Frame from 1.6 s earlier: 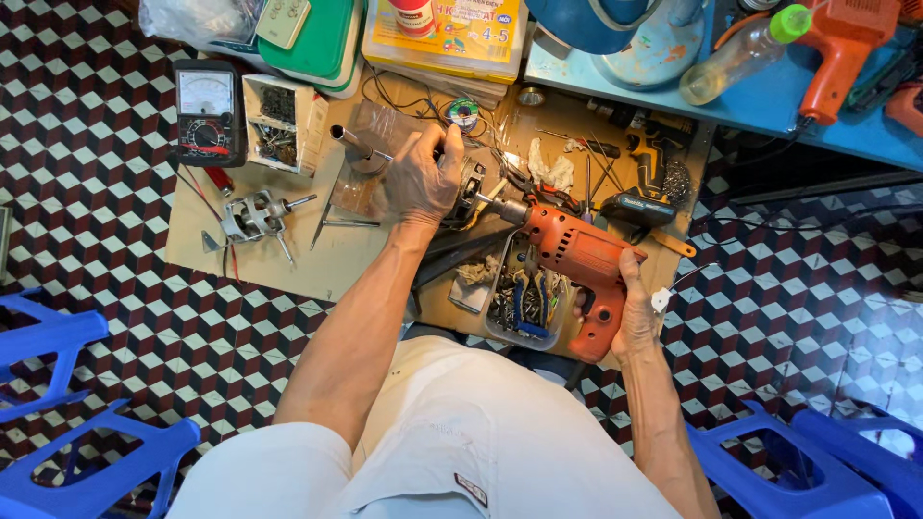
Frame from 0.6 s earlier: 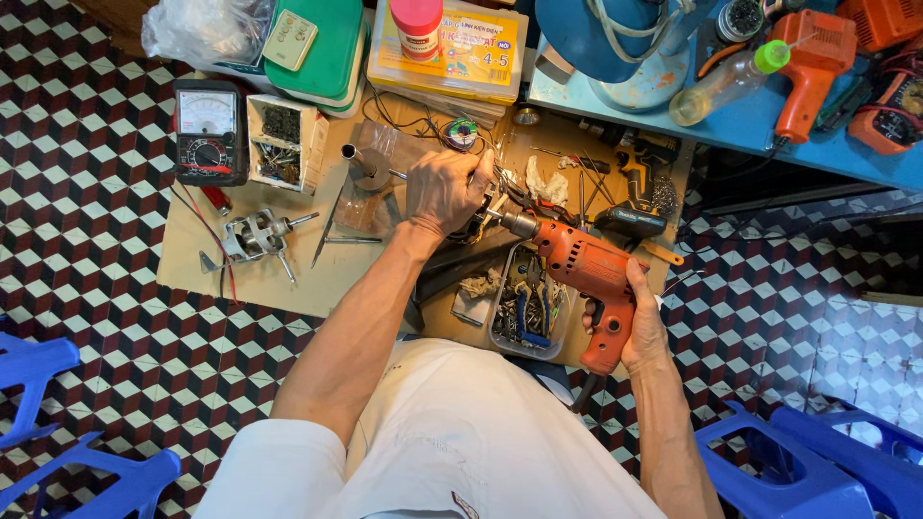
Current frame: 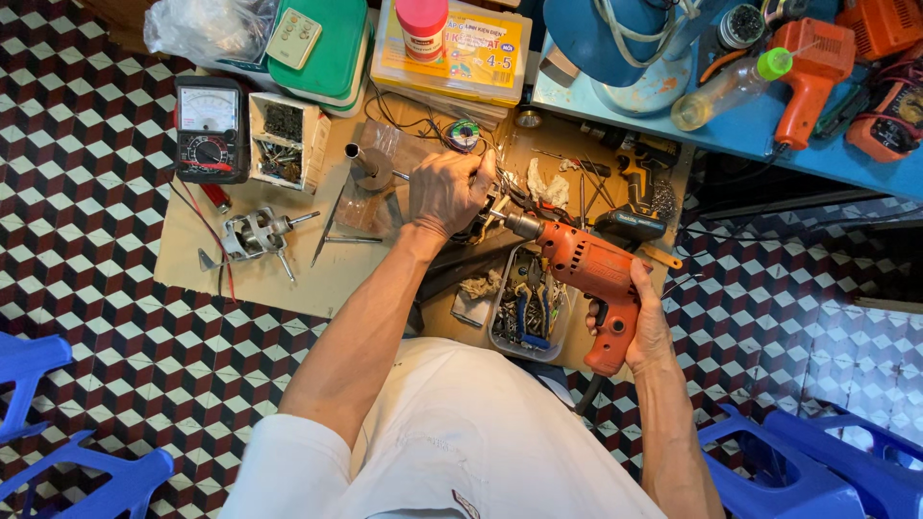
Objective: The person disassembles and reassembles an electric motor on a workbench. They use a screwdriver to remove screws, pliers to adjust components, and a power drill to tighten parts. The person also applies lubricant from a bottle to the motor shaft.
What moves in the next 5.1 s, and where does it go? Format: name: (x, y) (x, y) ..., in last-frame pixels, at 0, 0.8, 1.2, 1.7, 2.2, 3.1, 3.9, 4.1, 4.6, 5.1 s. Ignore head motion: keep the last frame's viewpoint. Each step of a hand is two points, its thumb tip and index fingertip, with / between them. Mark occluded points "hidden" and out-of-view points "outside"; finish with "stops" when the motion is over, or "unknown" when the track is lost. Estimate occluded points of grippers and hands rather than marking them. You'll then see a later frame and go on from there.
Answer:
orange power drill: (588, 267) (590, 267) (590, 267) (591, 268) (592, 267) (592, 267) (595, 268) (594, 269) (594, 267) (608, 264)
right hand: (640, 264)/(603, 272) (642, 265)/(604, 270) (643, 265)/(605, 270) (643, 266)/(609, 270) (643, 264)/(608, 268) (645, 265)/(609, 267) (647, 266)/(612, 270) (648, 268)/(615, 265) (646, 267)/(606, 267) (658, 254)/(624, 251)

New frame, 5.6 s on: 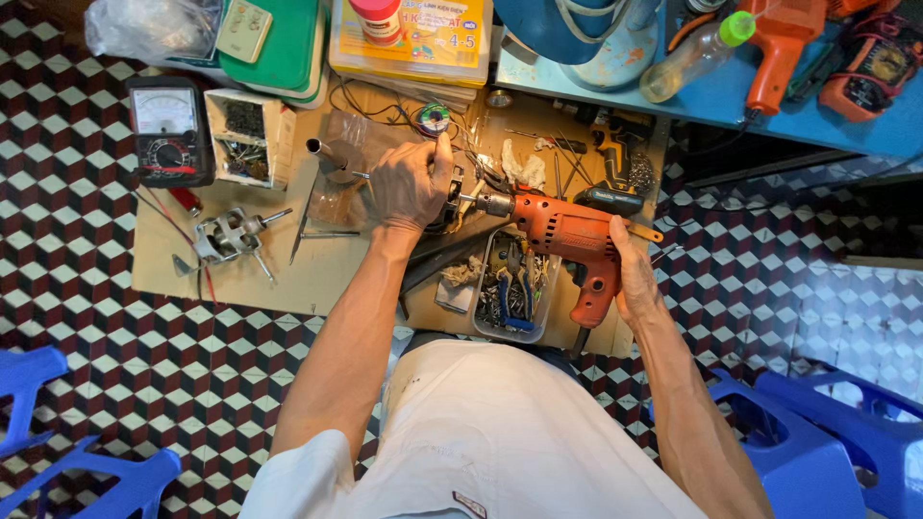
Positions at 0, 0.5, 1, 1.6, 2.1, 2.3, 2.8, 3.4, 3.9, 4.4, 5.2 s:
orange power drill: (571, 236) (568, 231) (548, 219) (566, 223) (570, 218) (568, 217) (569, 215) (569, 216) (572, 216) (572, 220) (568, 228)
right hand: (619, 223)/(588, 225) (622, 219)/(600, 229) (573, 237)/(572, 206) (594, 224)/(580, 221) (599, 221)/(588, 224) (598, 220)/(587, 229) (600, 215)/(586, 221) (601, 218)/(582, 219) (604, 219)/(590, 221) (602, 229)/(585, 224) (651, 76)/(680, 50)

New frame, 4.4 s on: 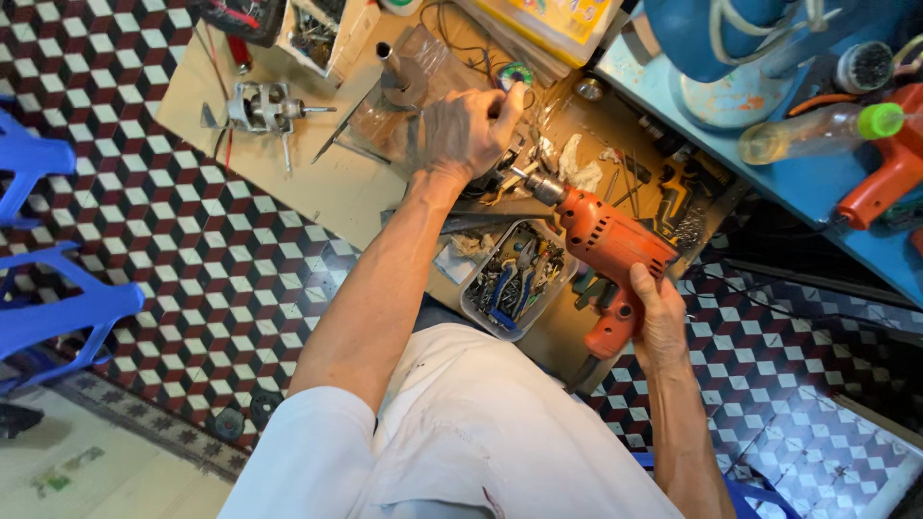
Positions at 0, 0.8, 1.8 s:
clear oil bottle with green cap: (812, 134) (820, 142) (513, 269)
right hand: (636, 270)/(622, 256) (777, 134)/(826, 120) (506, 265)/(508, 271)

